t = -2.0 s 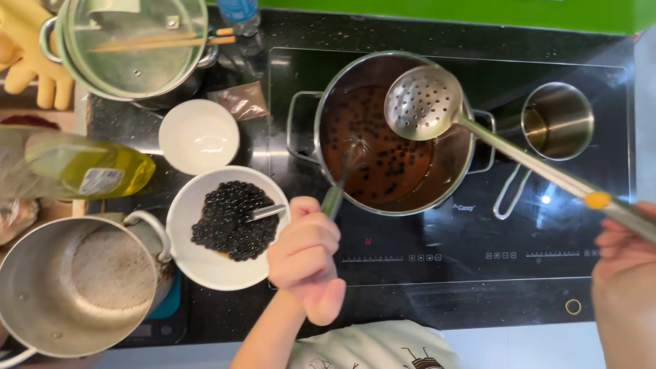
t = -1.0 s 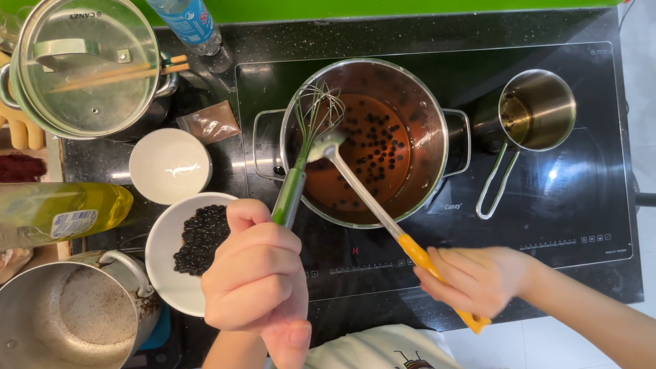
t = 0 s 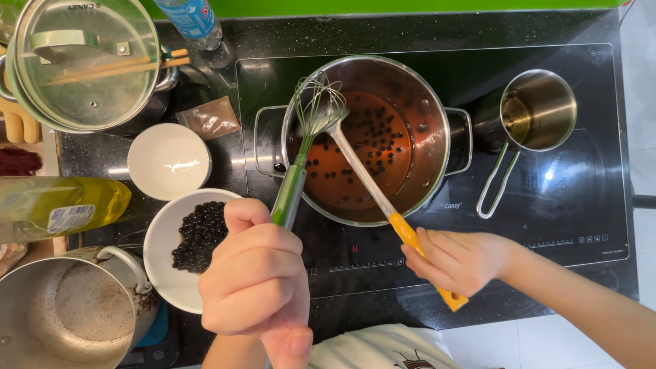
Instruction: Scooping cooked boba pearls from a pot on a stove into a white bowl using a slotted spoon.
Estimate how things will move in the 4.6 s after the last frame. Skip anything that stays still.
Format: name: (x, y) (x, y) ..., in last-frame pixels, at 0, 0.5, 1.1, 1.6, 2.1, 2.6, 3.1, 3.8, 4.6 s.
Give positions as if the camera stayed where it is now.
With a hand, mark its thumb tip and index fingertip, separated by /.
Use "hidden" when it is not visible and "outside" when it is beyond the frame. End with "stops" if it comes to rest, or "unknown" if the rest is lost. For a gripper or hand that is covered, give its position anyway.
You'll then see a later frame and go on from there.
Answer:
slotted spoon with yellow handle: (376, 195) (404, 242) (381, 181) (406, 230) (432, 182) (470, 169) (440, 203) (478, 154) (457, 176)
left hand: (317, 326)/(279, 292) (312, 322)/(277, 289) (310, 324)/(275, 290) (312, 316)/(283, 281) (335, 268)/(301, 254) (327, 288)/(293, 269) (325, 301)/(289, 278) (322, 308)/(286, 280) (316, 317)/(285, 285)
right hand: (410, 256)/(410, 243) (468, 319)/(463, 303) (418, 244)/(419, 229) (463, 304)/(460, 289) (467, 257)/(469, 241) (554, 191)/(536, 182) (525, 206)/(500, 206) (556, 173)/(539, 163) (553, 151)/(526, 166)

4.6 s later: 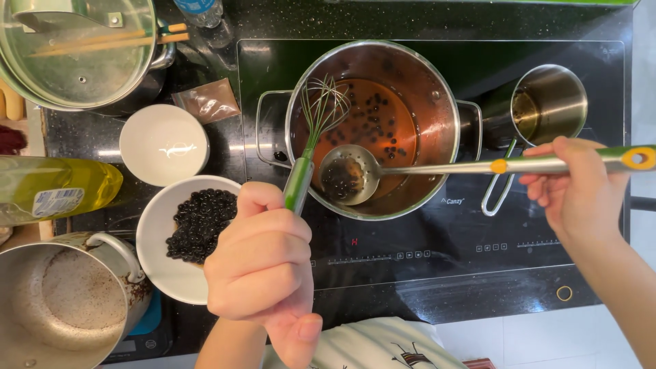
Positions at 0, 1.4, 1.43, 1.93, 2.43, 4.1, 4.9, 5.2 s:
slotted spoon with yellow handle: (461, 168) (432, 113) (435, 114) (486, 138) (437, 193) (494, 123) (354, 171) (288, 239)
wire whisk with steel handle: (304, 161) (300, 164) (300, 164) (303, 163) (303, 163) (293, 194) (328, 203) (327, 203)
left hand: (321, 314)/(287, 277) (323, 326)/(286, 287) (322, 326)/(286, 287) (324, 322)/(282, 288) (328, 324)/(285, 290) (232, 286)/(247, 272) (359, 318)/(326, 304) (359, 313)/(329, 300)
right hand: (563, 145)/(533, 161) (518, 56)/(491, 90) (523, 61)/(495, 93) (637, 122)/(577, 141) (514, 193)/(498, 192) (651, 179)/outside (498, 160)/(467, 168) (364, 269)/(357, 255)

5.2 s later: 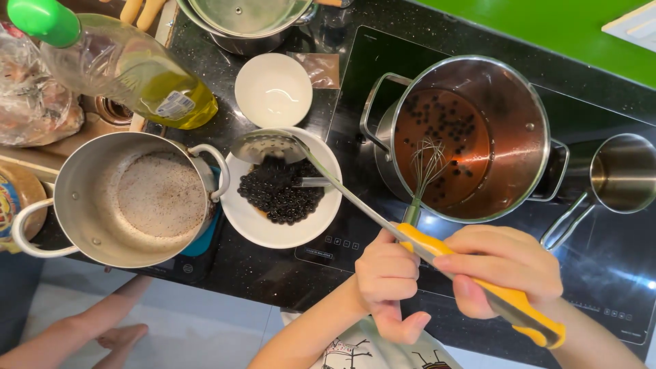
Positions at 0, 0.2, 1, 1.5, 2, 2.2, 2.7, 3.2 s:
slotted spoon with yellow handle: (381, 221) (415, 185) (536, 218) (518, 216) (484, 214) (480, 221) (541, 207) (549, 208)
wire whisk with steel handle: (415, 204) (417, 202) (423, 198) (434, 172) stops
left hand: (422, 311)/(391, 292) (421, 311)/(391, 292) (421, 320)/(383, 290) (443, 313)/(396, 280) (449, 322)/(384, 285) (451, 329)/(382, 291) (455, 324)/(388, 289) (463, 325)/(382, 297)
right hand: (453, 268)/(447, 254) (527, 219)/(494, 214) (600, 287)/(585, 273) (533, 267)/(538, 256) (543, 258)/(530, 243) (563, 263)/(533, 251) outside/(628, 257) outside/(635, 235)

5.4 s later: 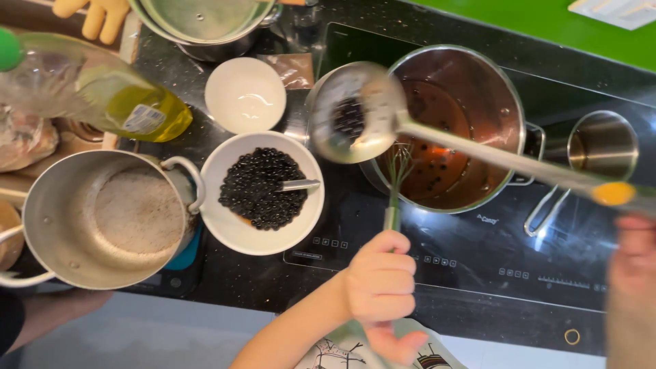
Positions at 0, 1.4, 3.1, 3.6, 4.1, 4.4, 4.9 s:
slotted spoon with yellow handle: (487, 154) (517, 185) (515, 201) (486, 185) (449, 164) (381, 213) (411, 178)
wire whisk with steel handle: (394, 205) (407, 185) (383, 186) (384, 198) (388, 209) stops
left hand: (420, 329)/(378, 305) (436, 329)/(390, 299) (395, 324)/(349, 291) (380, 321)/(346, 291) (413, 333)/(373, 308) (416, 335)/(376, 310) (418, 332)/(378, 308)
right hand: (617, 251)/(627, 226) (558, 215)/(559, 205) outside/(624, 254) unknown

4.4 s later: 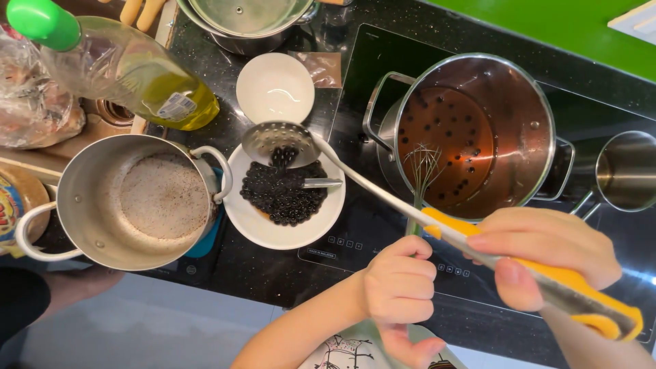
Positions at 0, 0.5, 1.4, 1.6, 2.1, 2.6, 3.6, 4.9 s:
slotted spoon with yellow handle: (410, 212) (436, 181) (552, 207) (555, 192) (532, 138) (489, 160) (529, 212) (528, 204)
wire whisk with steel handle: (416, 208) (419, 210) (416, 189) (413, 187) (415, 183) (421, 174) stops
left hand: (437, 337)/(397, 309) (440, 334)/(399, 307) (436, 329)/(393, 297) (435, 331)/(390, 297) (439, 334)/(388, 297) (446, 325)/(393, 285) (439, 322)/(382, 286) (437, 322)/(379, 284)
right hand: (500, 251)/(487, 230) (581, 196)/(535, 200) (629, 260)/(611, 246) (598, 215)/(598, 211) (563, 125)/(558, 143) (477, 169)/(507, 173) outside/(626, 266) outside/(645, 240)

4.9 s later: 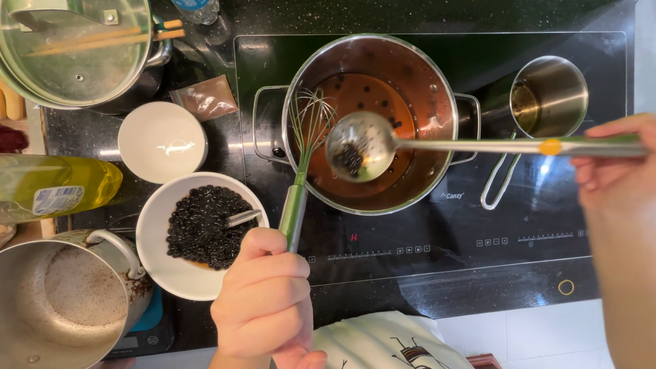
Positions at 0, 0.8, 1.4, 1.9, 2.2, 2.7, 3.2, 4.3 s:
slotted spoon with yellow handle: (482, 146) (464, 163) (499, 138) (431, 117) (414, 154) (483, 148) (450, 82) (478, 98)
wire whisk with steel handle: (297, 187) (299, 187) (295, 192) (295, 193) (292, 192) (295, 193) (291, 199) (291, 200)
left hand: (327, 353)/(290, 312) (327, 353)/(294, 313) outside/(289, 324) outside/(298, 328) (311, 366)/(296, 327) (318, 362)/(297, 331) outside/(282, 346) outside/(289, 343)
right hand: (653, 134)/(603, 150) (563, 138)/(537, 150) outside/(614, 132) (498, 85)/(482, 96) (485, 132)/(463, 140) (655, 128)/(591, 150) outside/(529, 40) (595, 37)/(563, 75)

